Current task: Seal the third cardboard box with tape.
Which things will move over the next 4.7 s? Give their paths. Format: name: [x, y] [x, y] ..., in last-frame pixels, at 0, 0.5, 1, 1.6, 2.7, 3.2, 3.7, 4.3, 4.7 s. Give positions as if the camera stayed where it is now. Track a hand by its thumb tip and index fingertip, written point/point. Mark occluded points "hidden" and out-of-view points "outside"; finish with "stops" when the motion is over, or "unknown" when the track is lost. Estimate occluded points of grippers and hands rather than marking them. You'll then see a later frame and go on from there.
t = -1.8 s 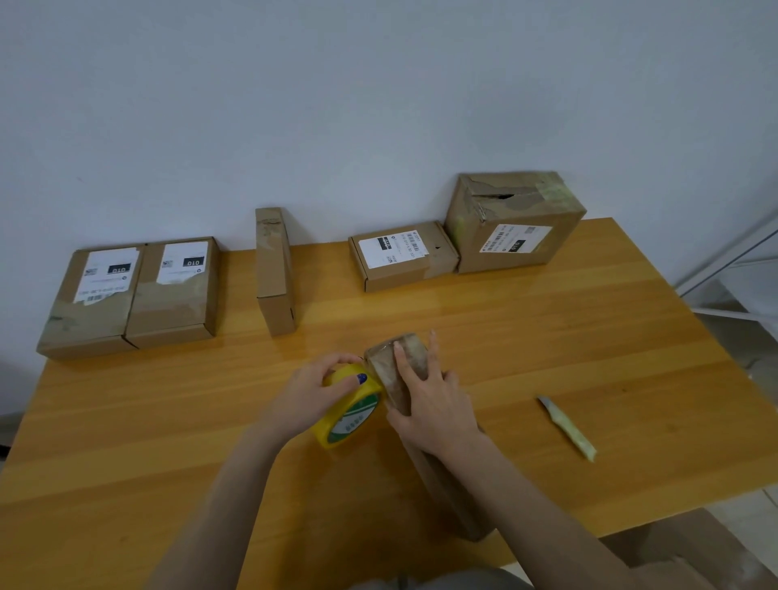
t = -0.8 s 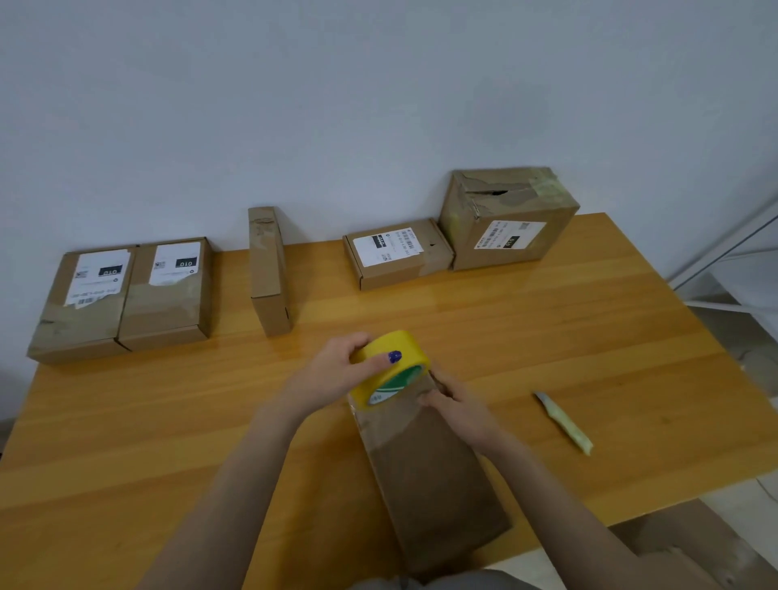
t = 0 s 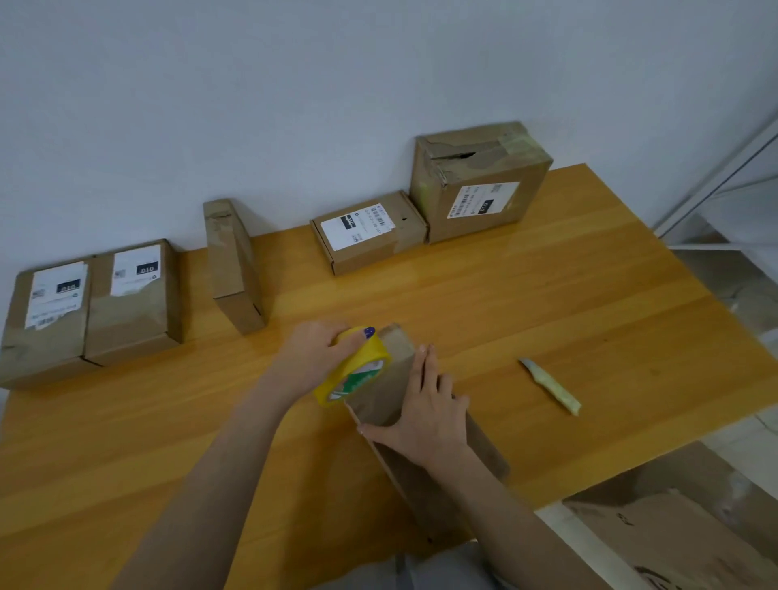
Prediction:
yellow tape roll: [351, 366] [308, 423] [303, 424] [310, 424] [326, 406] [322, 416] [306, 399] [392, 330] [355, 347]
left hand: [367, 324]/[348, 354] [322, 368]/[306, 399] [321, 370]/[296, 372] [321, 380]/[301, 391] [328, 371]/[314, 367] [329, 369]/[313, 365] [322, 350]/[289, 375] [398, 290]/[397, 315] [379, 292]/[354, 301]
right hand: [361, 424]/[426, 343] [359, 425]/[421, 342] [359, 426]/[421, 342] [358, 427]/[418, 342] [338, 407]/[357, 364] [326, 429]/[338, 373] [361, 405]/[387, 326] [401, 356]/[394, 360] [387, 365]/[379, 364]

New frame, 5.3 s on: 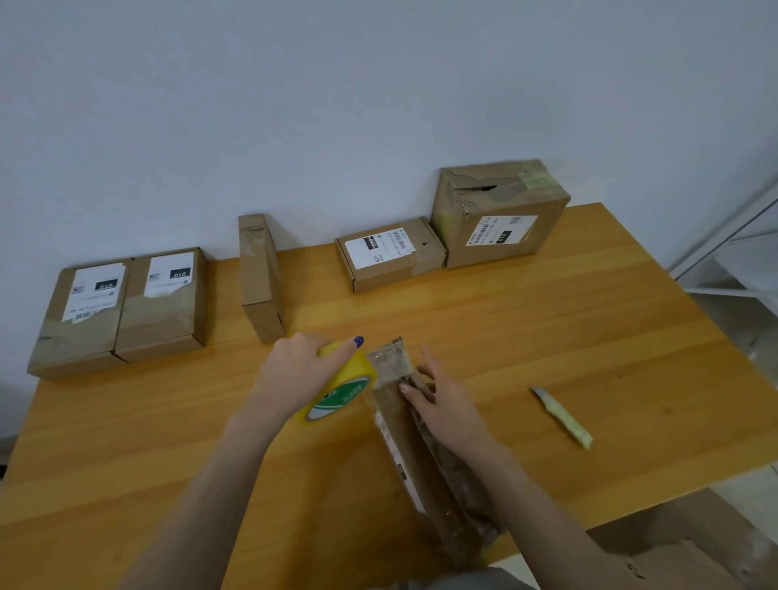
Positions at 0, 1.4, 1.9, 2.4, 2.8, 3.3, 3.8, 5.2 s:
yellow tape roll: [333, 386] [341, 383] [338, 385] [332, 388] [334, 391] [330, 400] [337, 421] [369, 385]
left hand: [352, 336]/[325, 373] [366, 326]/[348, 343] [358, 331]/[342, 349] [345, 344]/[337, 376] [347, 340]/[334, 370] [332, 347]/[320, 384] [332, 369]/[332, 377] [387, 335]/[370, 340]
right hand: [400, 383]/[420, 336] [385, 391]/[393, 349] [379, 390]/[391, 362] [368, 409]/[374, 354] [371, 406]/[372, 352] [366, 406]/[362, 353] [370, 402]/[358, 355] [364, 439]/[431, 371]

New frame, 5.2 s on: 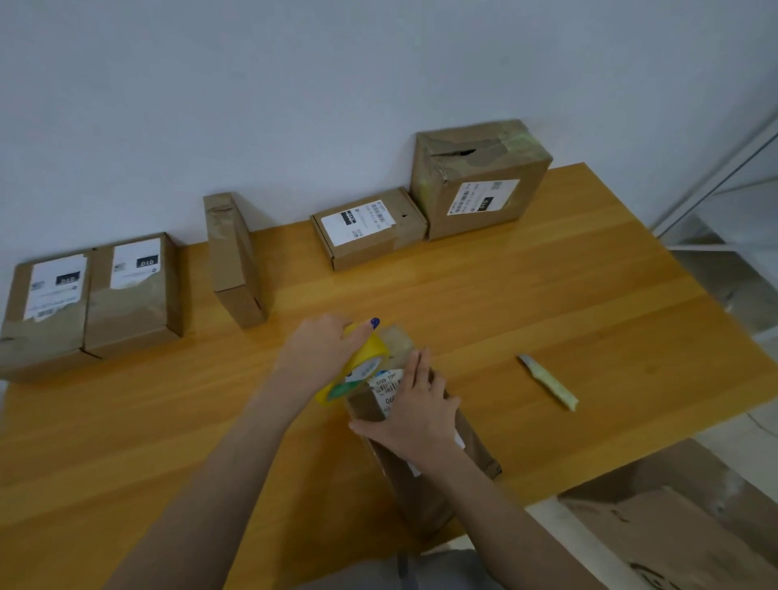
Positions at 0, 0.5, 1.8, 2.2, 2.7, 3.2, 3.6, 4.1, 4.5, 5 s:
long brown cardboard box: [421, 433] [403, 426] [392, 433] [391, 434] [389, 438] [390, 439] [393, 439] stops
yellow tape roll: [353, 366] [295, 421] [282, 417] [291, 422] hidden hidden hidden hidden hidden hidden
left hand: [367, 314]/[351, 320] [322, 367]/[283, 398] [295, 380]/[275, 376] [301, 391]/[278, 396] [312, 384]/[316, 349] [309, 387]/[311, 351] [309, 385]/[309, 351] [314, 387]/[314, 350] [313, 386]/[298, 343] [311, 389]/[295, 353]
right hand: [350, 419]/[415, 347] [343, 421]/[405, 345] [332, 434]/[392, 350] [330, 436]/[390, 350] [337, 389]/[356, 335] [329, 409]/[334, 356] [334, 392]/[347, 340] [324, 405]/[330, 365] [347, 358]/[367, 327] [326, 355]/[375, 329]

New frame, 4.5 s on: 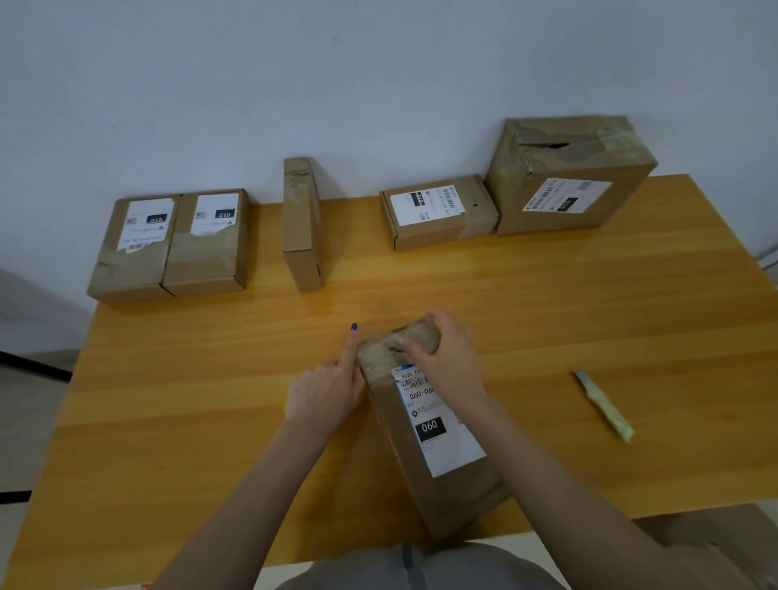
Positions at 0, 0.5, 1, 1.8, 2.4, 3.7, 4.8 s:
long brown cardboard box: [435, 428] [436, 429] [438, 428] [482, 420] [524, 415] [515, 391] [507, 389]
yellow tape roll: hidden hidden hidden [433, 319] [486, 307] [422, 332] [445, 341]
left hand: [362, 359]/[354, 315] [359, 362]/[348, 324] [358, 362]/[347, 352] [437, 293]/[424, 313] [505, 263]/[471, 296] [430, 298]/[407, 318] [448, 313]/[425, 335]
right hand: [399, 338]/[422, 312] [378, 331]/[429, 315] [414, 320]/[429, 299] [460, 364]/[468, 324] [466, 357]/[508, 315] [464, 351]/[526, 289] [465, 353]/[454, 304]

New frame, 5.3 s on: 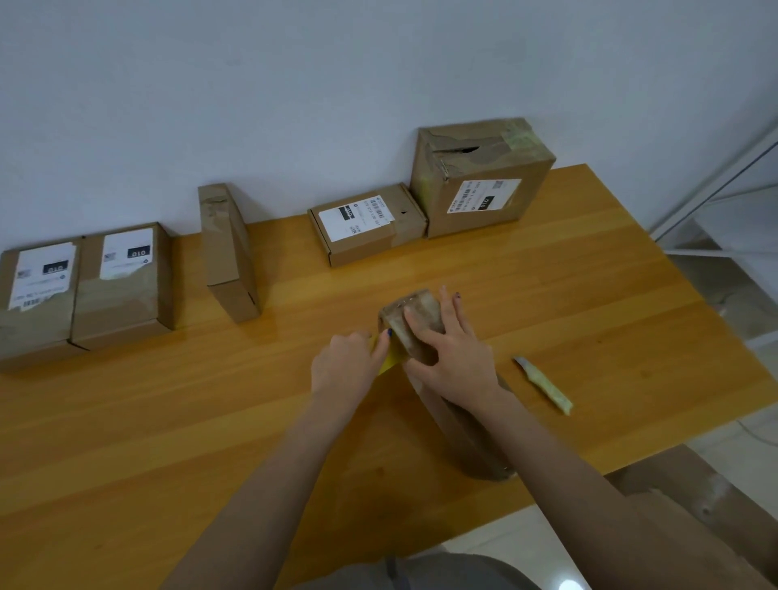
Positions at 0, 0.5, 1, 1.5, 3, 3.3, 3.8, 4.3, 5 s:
long brown cardboard box: [452, 389] [452, 413] [466, 413] [461, 406] [435, 399] [427, 401] [420, 405] stops
yellow tape roll: [384, 356] [400, 340] [430, 333] [369, 355] [323, 385] [324, 390] [322, 393] [310, 425] [319, 413]
left hand: [384, 329]/[364, 345] [407, 319]/[394, 336] [445, 300]/[418, 328] [387, 327]/[356, 338] [340, 350]/[315, 341] [339, 358]/[314, 348] [333, 362]/[310, 354] [321, 382]/[301, 377] [327, 382]/[303, 376]
right hand: [402, 356]/[401, 304] [433, 347]/[433, 314] [396, 396]/[467, 329] [393, 399]/[464, 325] [437, 339]/[447, 311] [409, 273]/[415, 271] [404, 295]/[403, 276] [369, 295]/[387, 294] [337, 324]/[354, 328]

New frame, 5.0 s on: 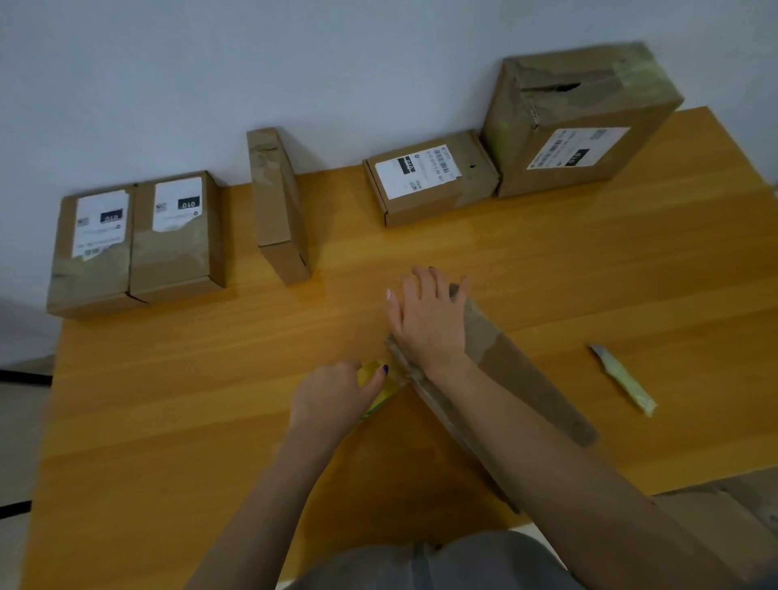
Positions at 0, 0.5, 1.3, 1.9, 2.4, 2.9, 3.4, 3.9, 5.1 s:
long brown cardboard box: [491, 397] [492, 397] [529, 405] [523, 404] [523, 404] [523, 404] [526, 398] [525, 393] [512, 388]
yellow tape roll: [371, 389] [373, 389] [418, 366] [423, 350] [398, 371] [399, 370] [401, 393] [372, 408] [377, 403]
pale yellow utility knife: [624, 378] [624, 378] [624, 378] [622, 379] [621, 379] [591, 317] [483, 308] [478, 306] [433, 361]
left hand: [381, 359]/[355, 348] [384, 359]/[356, 351] [437, 335]/[422, 355] [434, 320]/[433, 335] [407, 345]/[397, 360] [415, 347]/[405, 327] [424, 367]/[410, 337] [407, 364]/[396, 350] [390, 348]/[394, 355]
right hand: [393, 296]/[410, 299] [381, 305]/[407, 317] [463, 260]/[483, 290] [602, 336]/[650, 337] [598, 376]/[625, 367] [574, 306]/[574, 327] [468, 310]/[478, 302] [466, 310]/[475, 304] [441, 376]/[443, 380]

